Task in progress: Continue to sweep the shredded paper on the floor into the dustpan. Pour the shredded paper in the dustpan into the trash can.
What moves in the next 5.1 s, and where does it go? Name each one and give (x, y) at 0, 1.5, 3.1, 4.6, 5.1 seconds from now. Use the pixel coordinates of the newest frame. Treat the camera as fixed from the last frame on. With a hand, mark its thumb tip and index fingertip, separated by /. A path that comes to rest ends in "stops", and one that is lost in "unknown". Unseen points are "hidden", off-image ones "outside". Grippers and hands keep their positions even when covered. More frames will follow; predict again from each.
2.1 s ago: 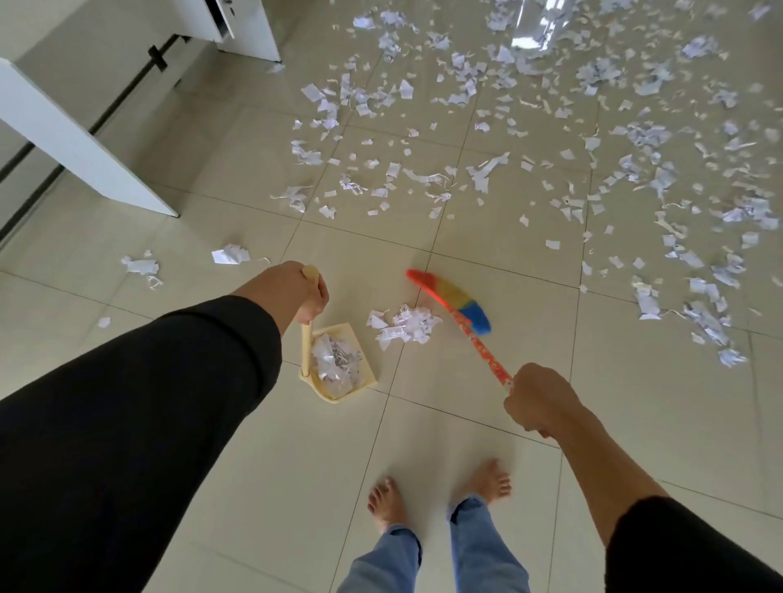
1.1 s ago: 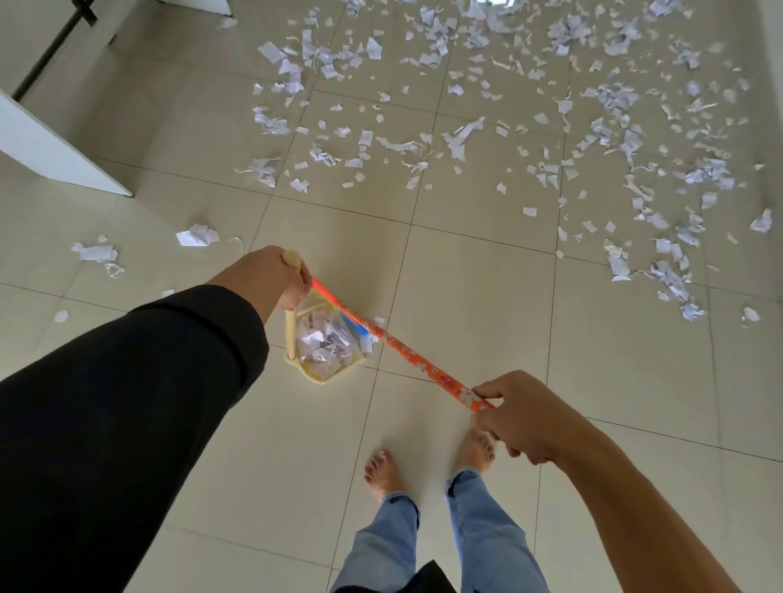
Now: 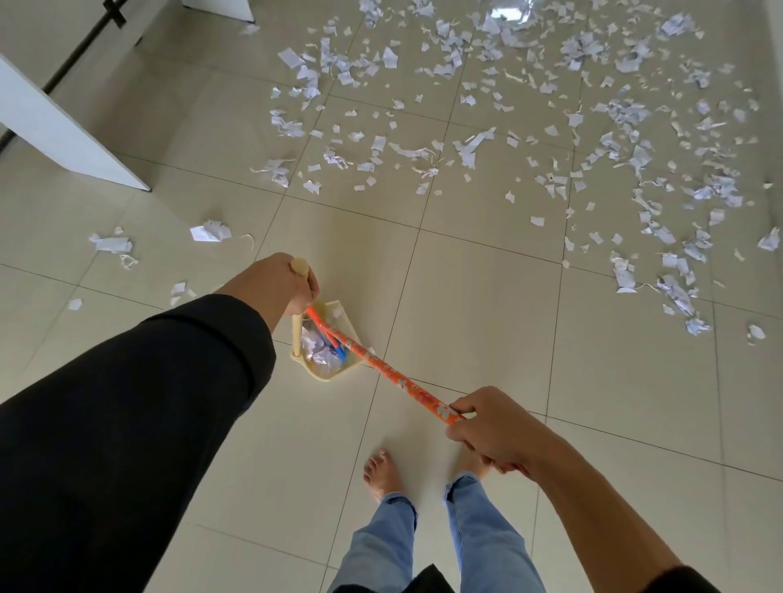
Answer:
orange broom with multicolored bristles: (373, 361) (440, 396) (308, 373) hidden hidden
small heap of shredded white paper: (323, 346) hidden (276, 438) hidden hidden
right hand: (459, 435)/(456, 442) (543, 412)/(544, 422) (394, 413)/(402, 416) outside unknown

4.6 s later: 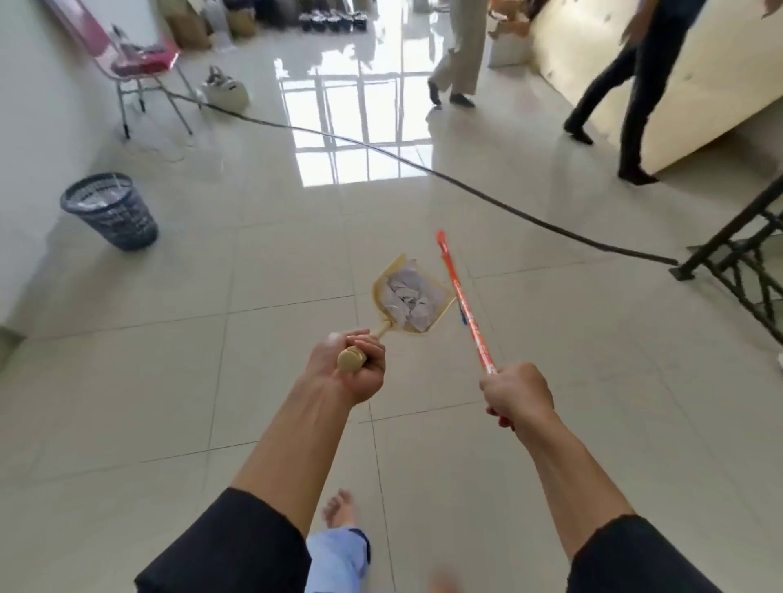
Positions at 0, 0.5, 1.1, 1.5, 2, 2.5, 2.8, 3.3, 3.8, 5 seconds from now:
orange broom with multicolored bristles: (464, 303) (236, 216) (107, 122) (74, 65) (55, 53) (67, 53) (75, 43) (84, 41) (86, 43) outside
cream long-handled dustpan: (410, 297) (167, 220) (30, 123) outside (9, 81) (40, 82) (35, 56) (34, 42) (67, 74) outside
small heap of shredded white paper: (412, 297) (170, 221) (31, 124) outside (18, 84) (51, 85) (109, 200) stops
left hand: (373, 335)/(368, 332) (149, 253)/(134, 247) (12, 149)/outside outside (23, 117)/(29, 121) (60, 111)/(58, 118) (55, 86)/(54, 91) (51, 70)/(48, 78) (77, 106)/(78, 114) outside
right hand: (491, 386)/(490, 389) (272, 257)/(277, 263) (150, 150)/(153, 156) (114, 91)/(119, 97) (95, 82)/(95, 89) (113, 75)/(112, 81) (121, 66)/(120, 72) (129, 66)/(128, 71) (134, 67)/(133, 72) (43, 133)/(40, 134)

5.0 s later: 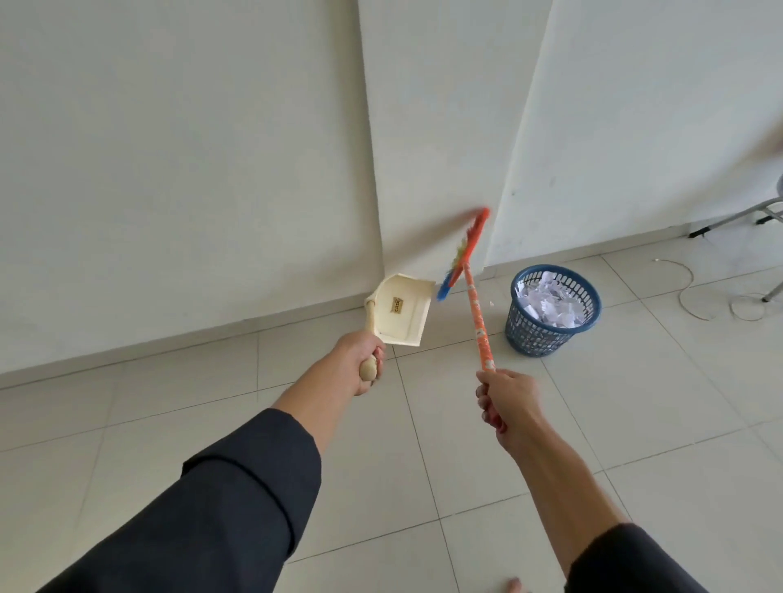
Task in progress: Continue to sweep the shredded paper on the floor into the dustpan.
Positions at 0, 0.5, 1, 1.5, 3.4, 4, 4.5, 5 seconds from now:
orange broom with multicolored bristles: (475, 300) (474, 291) (498, 258) (489, 243) (528, 249) (684, 239) (685, 256) (461, 264)
cream long-handled dustpan: (399, 311) (407, 317) (447, 287) (436, 290) (462, 237) (621, 199) (623, 213) (392, 246)
left hand: (381, 356)/(383, 350) (392, 328)/(392, 325) (432, 295)/(433, 287) (418, 270)/(418, 266) (456, 226)/(461, 216) (575, 262)/(575, 264) (574, 272)/(570, 272) (363, 294)/(364, 290)
right hand: (480, 382)/(475, 382) (487, 321)/(487, 318) (505, 276)/(507, 271) (526, 265)/(524, 269) (550, 287)/(545, 283) (676, 290)/(667, 292) (681, 318)/(673, 321) (448, 324)/(445, 326)

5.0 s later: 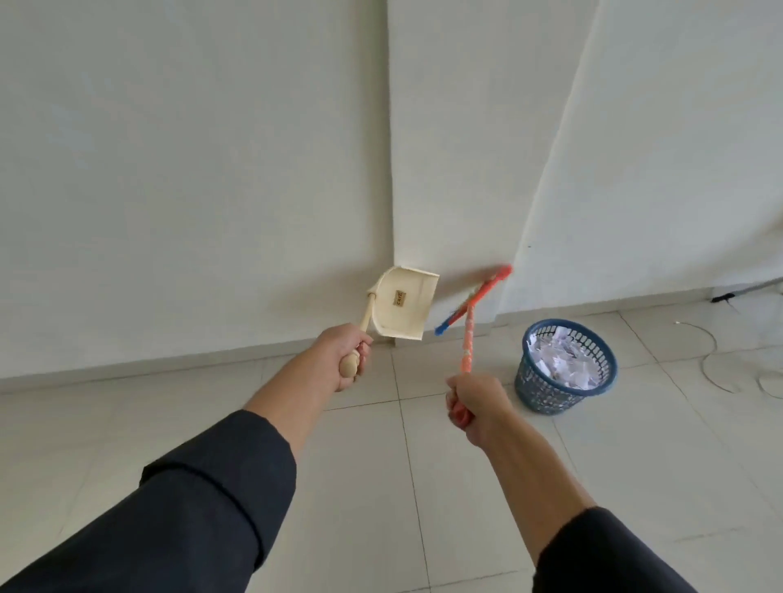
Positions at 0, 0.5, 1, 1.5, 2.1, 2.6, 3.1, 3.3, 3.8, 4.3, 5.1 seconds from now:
orange broom with multicolored bristles: (470, 328) (24, 486) outside outside outside hidden hidden hidden hidden hidden hidden
cream long-handled dustpan: (401, 303) outside outside outside outside hidden hidden hidden hidden hidden hidden
left hand: (368, 348)/(369, 345) outside outside outside outside unknown
right hand: (452, 389)/(449, 390) (53, 523)/(48, 525) outside outside outside outside unknown

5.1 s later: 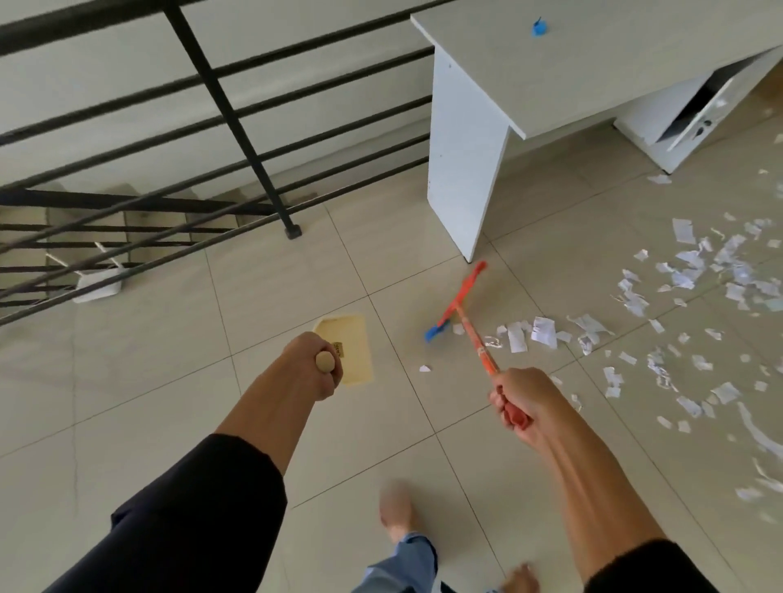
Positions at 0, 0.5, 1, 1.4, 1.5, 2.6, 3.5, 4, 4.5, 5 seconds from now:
orange broom with multicolored bristles: (472, 333) (516, 407) (583, 455) (623, 469) (608, 473) outside outside (721, 352) (744, 285) outside
cream long-handled dustpan: (341, 351) (394, 383) (505, 423) hidden hidden (657, 489) hidden hidden hidden (717, 245)
loose white paper scraps: (533, 333) (561, 346) (634, 383) (634, 383) (634, 383) (709, 407) outside outside outside outside
left hand: (329, 348)/(329, 334) (387, 363)/(390, 363) (483, 410)/(477, 401) unknown
right hand: (501, 391)/(484, 386) (548, 454)/(552, 485) (640, 520)/(643, 556) (660, 561)/(650, 557) (666, 557)/(655, 566) outside outside (737, 415)/(720, 414) (759, 344)/(741, 347) outside

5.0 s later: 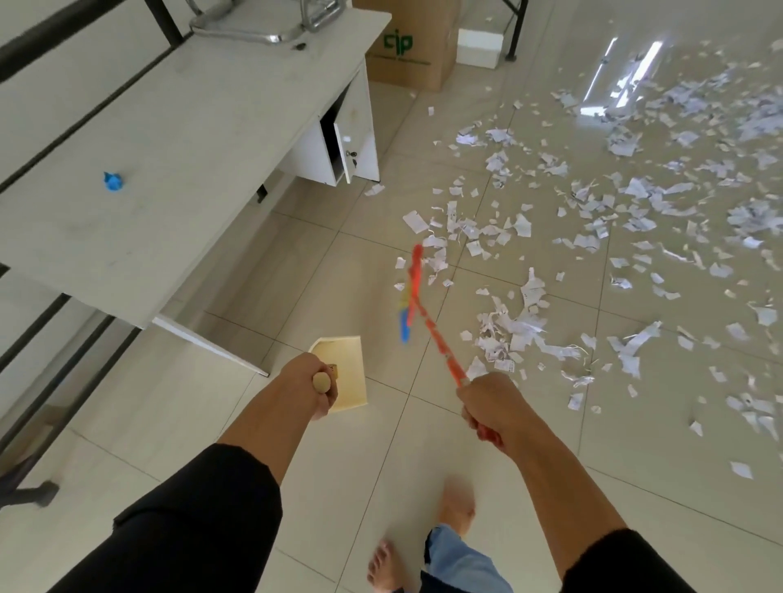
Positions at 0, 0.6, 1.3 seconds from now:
orange broom with multicolored bristles: (434, 333) (493, 314) (574, 315)
cream long-handled dustpan: (338, 373) (385, 343) (479, 354)
loose white paper scraps: (508, 335) (529, 313) (547, 363)
left hand: (328, 378)/(325, 366) (377, 340)/(375, 333) (460, 354)/(460, 345)
right hand: (468, 395)/(462, 409) (517, 358)/(505, 358) (596, 365)/(580, 348)

